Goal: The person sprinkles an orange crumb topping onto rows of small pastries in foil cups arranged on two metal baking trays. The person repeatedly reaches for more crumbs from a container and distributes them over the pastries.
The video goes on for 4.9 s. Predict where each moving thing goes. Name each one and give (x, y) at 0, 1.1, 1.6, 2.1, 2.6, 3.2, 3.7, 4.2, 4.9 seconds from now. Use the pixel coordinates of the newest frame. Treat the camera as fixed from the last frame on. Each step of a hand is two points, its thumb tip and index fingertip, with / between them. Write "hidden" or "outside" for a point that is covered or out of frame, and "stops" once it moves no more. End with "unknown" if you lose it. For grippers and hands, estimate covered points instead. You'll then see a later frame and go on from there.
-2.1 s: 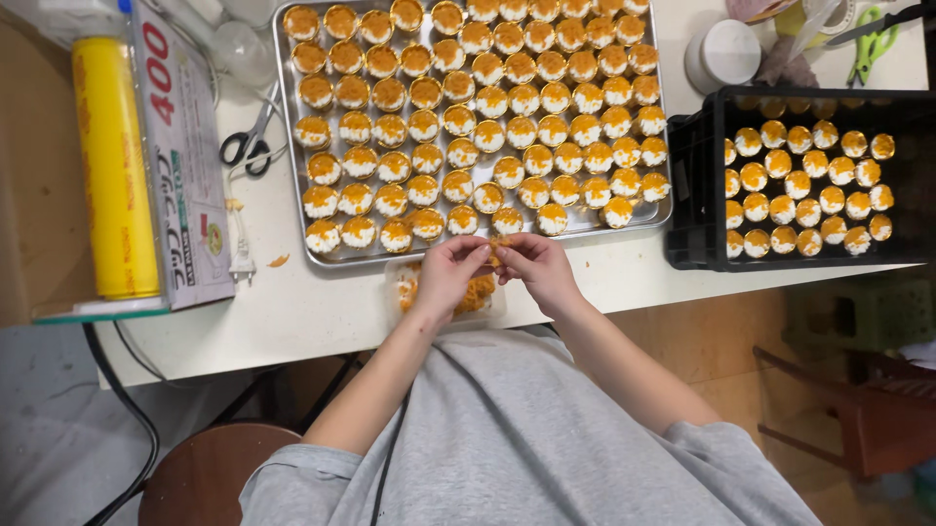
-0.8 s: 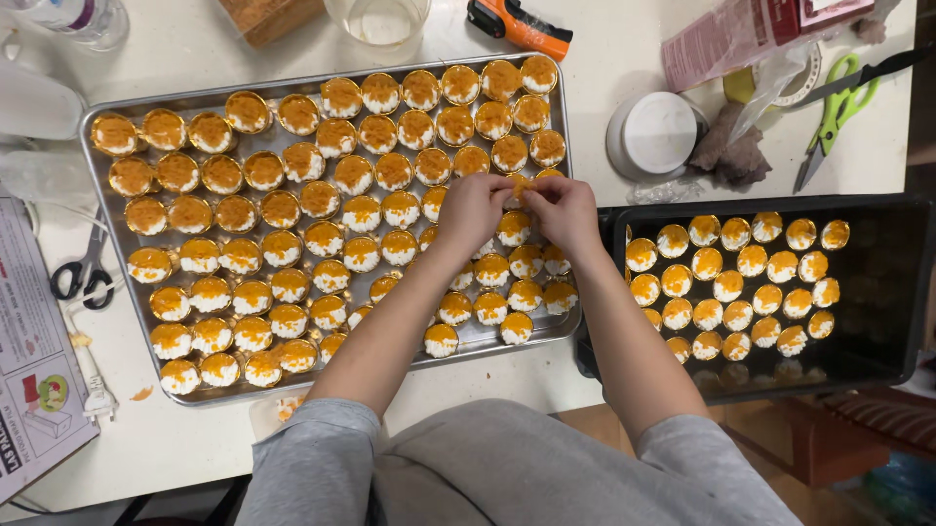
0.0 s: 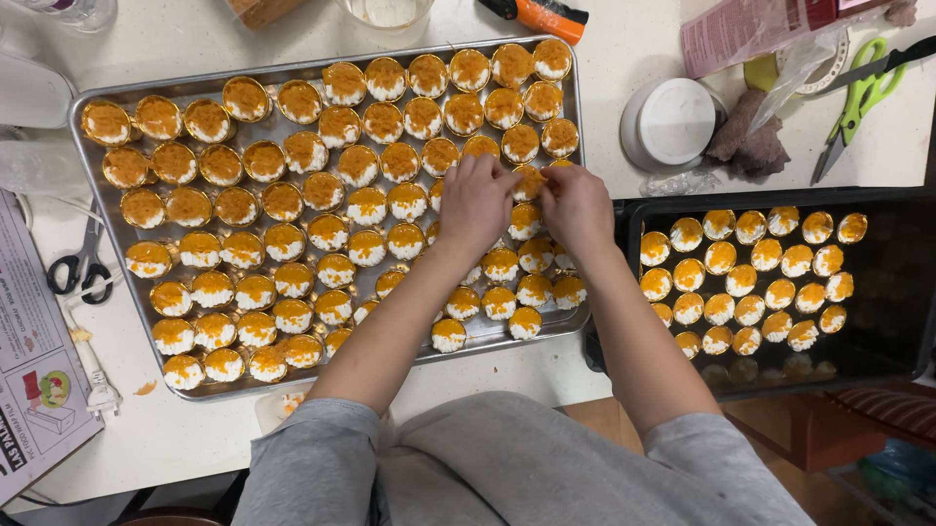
left hand: (510, 195)/(520, 180) (509, 209)/(529, 177) (493, 228)/(512, 193) (235, 432)/(223, 416) (292, 459)/(289, 435) (319, 443)/(319, 425) (322, 459)/(315, 431) (317, 442)/(326, 430) (330, 455)/(334, 442)
right hand: (541, 188)/(544, 175) (537, 230)/(541, 196) (557, 254)/(565, 217) (368, 437)/(356, 419) (326, 432)/(329, 420) (336, 442)/(336, 430) (343, 433)/(342, 431) (339, 446)/(338, 445) (338, 451)/(339, 448)

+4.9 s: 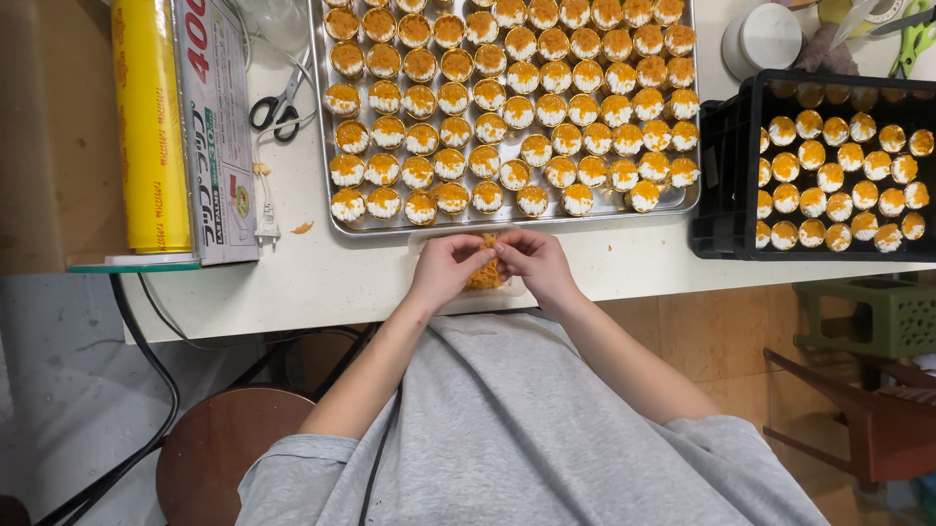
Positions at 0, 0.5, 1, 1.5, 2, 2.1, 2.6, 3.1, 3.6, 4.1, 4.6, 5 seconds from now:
pinch of orange crumb topping: (490, 244) (486, 239) (495, 248) (501, 249) (505, 252) (504, 252) (500, 255) (504, 252) (510, 251) (574, 215) (668, 97) (656, 56)
left hand: (489, 254)/(488, 250) (482, 249)/(486, 249) (484, 258)/(484, 252) (486, 256)/(488, 253) (489, 259)/(492, 258) (490, 259)/(491, 259) (490, 261)/(491, 263) (497, 262)/(497, 262) (499, 261)/(501, 262) (556, 224)/(555, 229) (647, 118)/(639, 121) (632, 81)/(627, 81)
right hand: (500, 246)/(497, 249) (498, 244)/(492, 243) (498, 254)/(499, 255) (500, 253)/(496, 255) (503, 254)/(498, 259) (502, 254)/(498, 260) (505, 255)/(498, 263) (504, 257)/(500, 263) (512, 254)/(505, 258) (569, 219)/(559, 226) (651, 118)/(642, 121) (640, 86)/(634, 88)

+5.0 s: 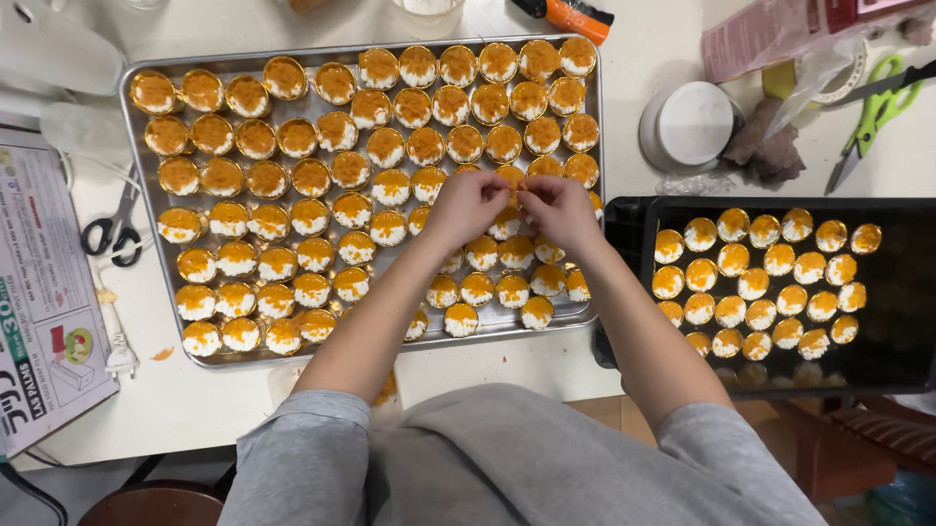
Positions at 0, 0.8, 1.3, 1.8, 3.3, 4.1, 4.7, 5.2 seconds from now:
pinch of orange crumb topping: hidden hidden hidden hidden hidden (380, 385) (498, 285) (529, 202)
left hand: (508, 193)/(507, 186) (499, 186)/(491, 185) (495, 191)/(500, 178) (494, 197)/(498, 184) (281, 402)/(276, 383) (338, 422)/(326, 388) (484, 296)/(488, 290) (522, 210)/(513, 209)
right hand: (521, 195)/(518, 191) (518, 179)/(520, 172) (523, 187)/(522, 178) (523, 196)/(519, 180) (361, 371)/(365, 366) (371, 403)/(373, 404) (497, 304)/(496, 304) (536, 203)/(540, 200)

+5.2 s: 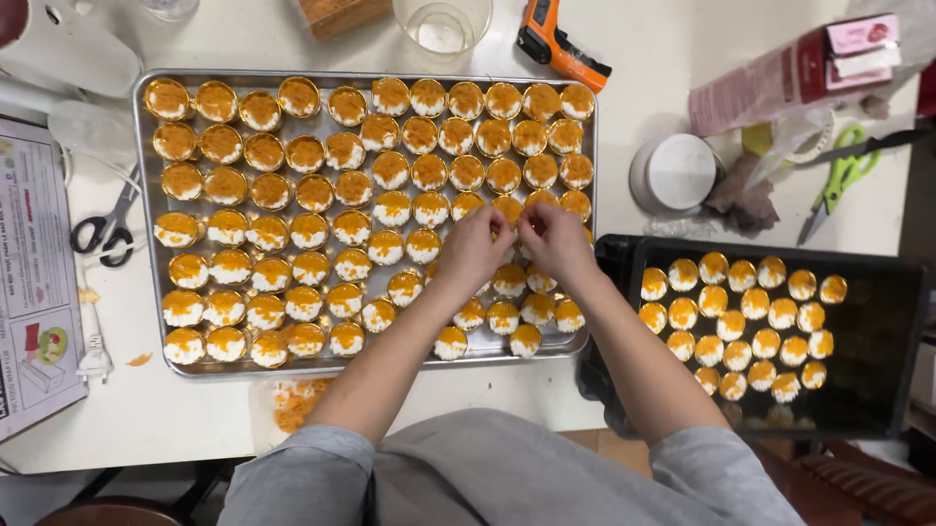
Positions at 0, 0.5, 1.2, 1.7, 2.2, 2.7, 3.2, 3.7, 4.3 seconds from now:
pinch of orange crumb topping: (515, 222) (507, 216) (507, 215) (507, 213) (508, 215) (498, 209) stops
left hand: (508, 228)/(499, 226) (504, 226)/(499, 224) (496, 240)/(503, 226) (497, 236)/(507, 213) (494, 239)/(506, 218) (399, 303)/(401, 284) (232, 404)/(226, 383) (307, 433)/(310, 413) (320, 434)/(323, 418)
right hand: (521, 222)/(526, 220) (516, 215)/(520, 209) (529, 218)/(521, 202) (526, 223)/(520, 213) (527, 228)/(523, 216) (511, 303)/(507, 291) (332, 422)/(330, 410) (327, 424)/(330, 411) (334, 425)/(338, 421)

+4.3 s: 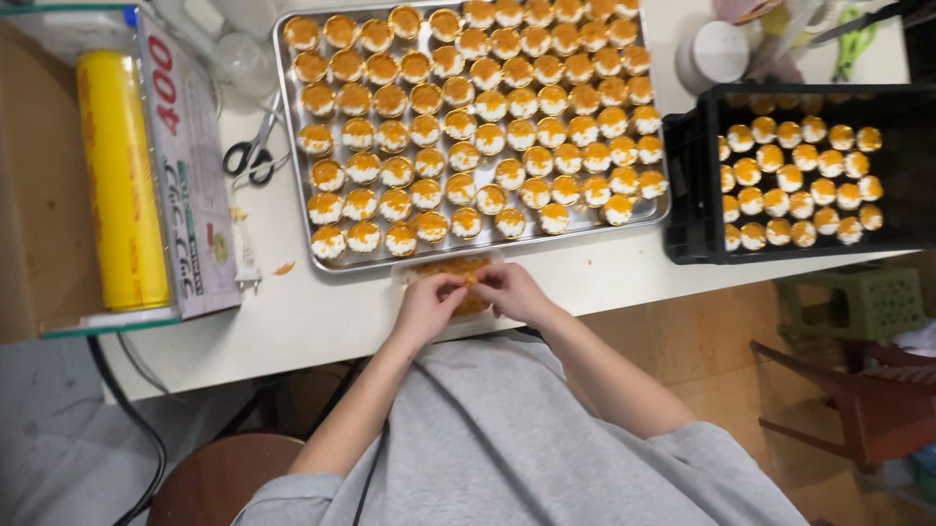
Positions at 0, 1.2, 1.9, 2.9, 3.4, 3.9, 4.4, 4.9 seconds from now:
pinch of orange crumb topping: (471, 282) (581, 106) (568, 90) stops
left hand: (465, 289)/(462, 281) (577, 113)/(575, 108) (563, 92)/(561, 85) (563, 94)/(558, 95) (556, 93)/(559, 78) (556, 96)/(557, 87) (543, 93)/(543, 95) (556, 99)/(551, 97)
right hand: (475, 284)/(474, 284) (589, 113)/(581, 116) (579, 94)/(576, 89) (577, 85)/(573, 68) (579, 82)/(572, 69) (581, 87)/(575, 79) (591, 80)/(581, 70) (593, 90)/(585, 81)

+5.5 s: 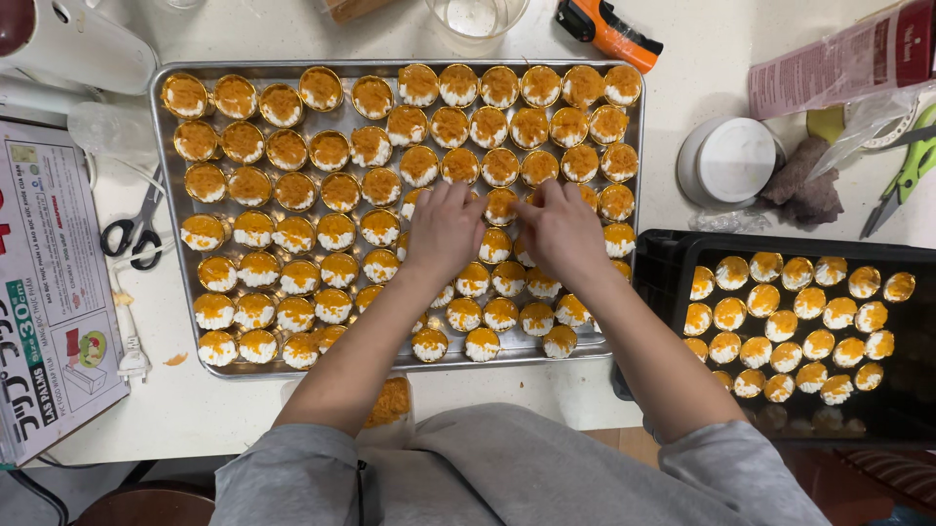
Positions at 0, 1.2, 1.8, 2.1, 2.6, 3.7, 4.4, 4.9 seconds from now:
pinch of orange crumb topping: (500, 206) (500, 205) (488, 235) (488, 235) (488, 235) (488, 235) hidden hidden
pinch of orange crumb topping: hidden hidden hidden hidden hidden (390, 400) (516, 208) (524, 206)
left hand: (479, 223)/(484, 206) (480, 213)/(494, 196) (429, 269)/(440, 246) (321, 357)/(320, 342) (272, 426)/(272, 412) (385, 401)/(391, 395) (383, 340)/(388, 334) (381, 340)/(386, 331)
right hand: (527, 225)/(512, 205) (519, 232)/(509, 211) (527, 286)/(524, 257) (423, 395)/(419, 380) (373, 392)/(377, 384) (389, 406)/(393, 408) (514, 210)/(519, 208) (529, 228)/(524, 207)

